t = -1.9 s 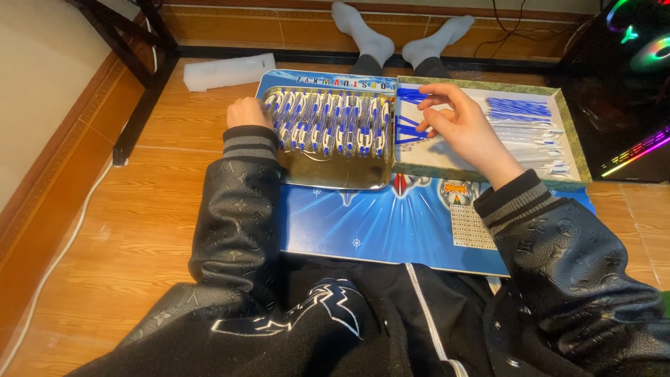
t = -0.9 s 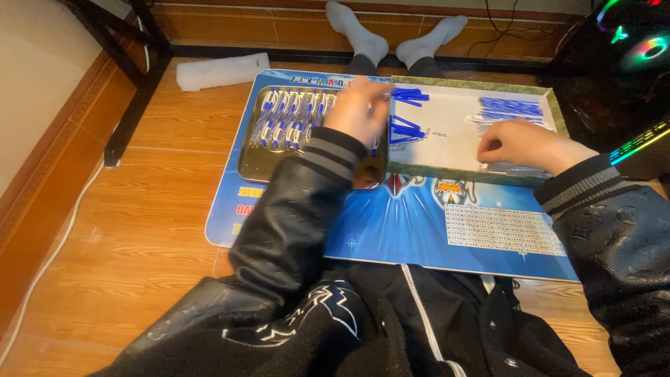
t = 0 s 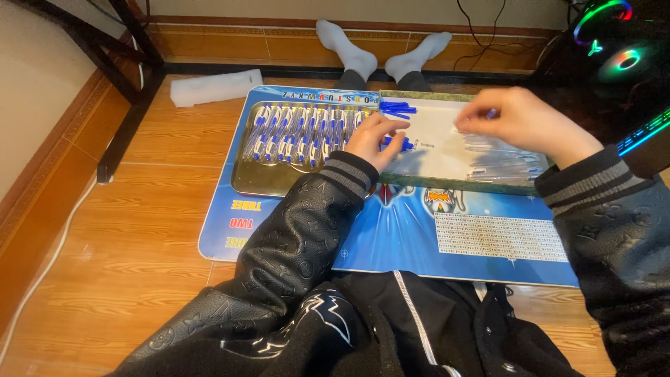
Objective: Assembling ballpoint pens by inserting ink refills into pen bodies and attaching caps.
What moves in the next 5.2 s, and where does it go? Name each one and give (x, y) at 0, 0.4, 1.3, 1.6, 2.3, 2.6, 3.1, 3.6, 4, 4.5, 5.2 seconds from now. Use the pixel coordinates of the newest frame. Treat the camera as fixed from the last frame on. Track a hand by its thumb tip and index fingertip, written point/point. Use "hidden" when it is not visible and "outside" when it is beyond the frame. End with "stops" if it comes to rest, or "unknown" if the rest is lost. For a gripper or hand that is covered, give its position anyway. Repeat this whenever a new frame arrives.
clear pen barrel with white clip: (468, 121) (388, 108) (357, 88) (381, 109) (384, 112) (386, 114) (383, 120) (385, 128) (387, 135) (392, 132) (382, 122)
left hand: (401, 137)/(406, 127) (392, 109)/(389, 98) (368, 93)/(374, 87) (389, 111)/(388, 101) (391, 115)/(393, 108) (390, 116)/(392, 110) (389, 122)/(389, 112) (384, 122)/(396, 97) (401, 129)/(403, 128) (404, 133)/(401, 125) (394, 121)/(394, 117)
right hand: (466, 130)/(464, 125) (442, 117)/(438, 100) (398, 175)/(400, 160) (396, 178)/(393, 155) (398, 167)/(394, 159) (397, 174)/(398, 170) (402, 173)/(404, 171) (409, 162)/(405, 157) (410, 136)/(407, 128) (410, 125)/(403, 118) (502, 118)/(505, 118)

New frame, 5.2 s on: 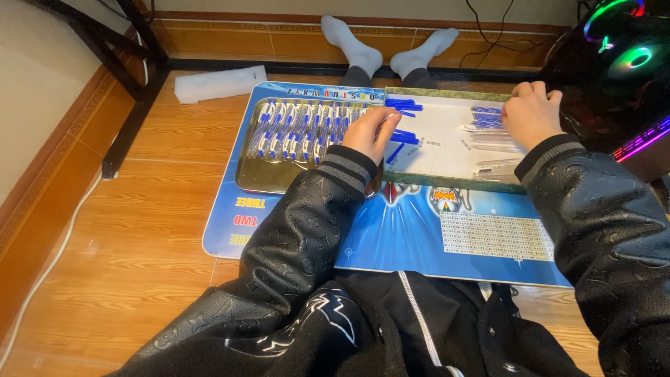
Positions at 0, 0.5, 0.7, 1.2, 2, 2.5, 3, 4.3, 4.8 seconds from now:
thin blue ink refill: hidden (476, 87) (442, 108) (440, 109) (439, 93) (433, 96) (404, 114) (403, 111) hidden
right hand: (507, 116)/(509, 116) (490, 111)/(490, 106) (453, 108)/(454, 106) (446, 109)/(446, 106) (428, 109)/(425, 101) (422, 109)/(415, 103) (411, 139)/(408, 132) (424, 115)/(417, 107) (415, 113)/(411, 110)

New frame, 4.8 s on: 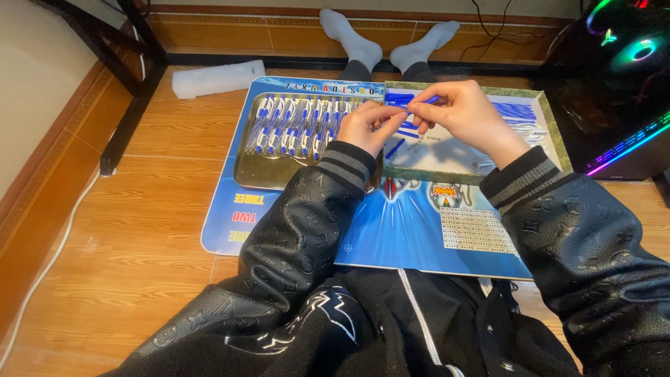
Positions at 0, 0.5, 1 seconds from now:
right hand: (415, 108)/(411, 105) (428, 92)/(424, 89) (424, 102)/(424, 101)

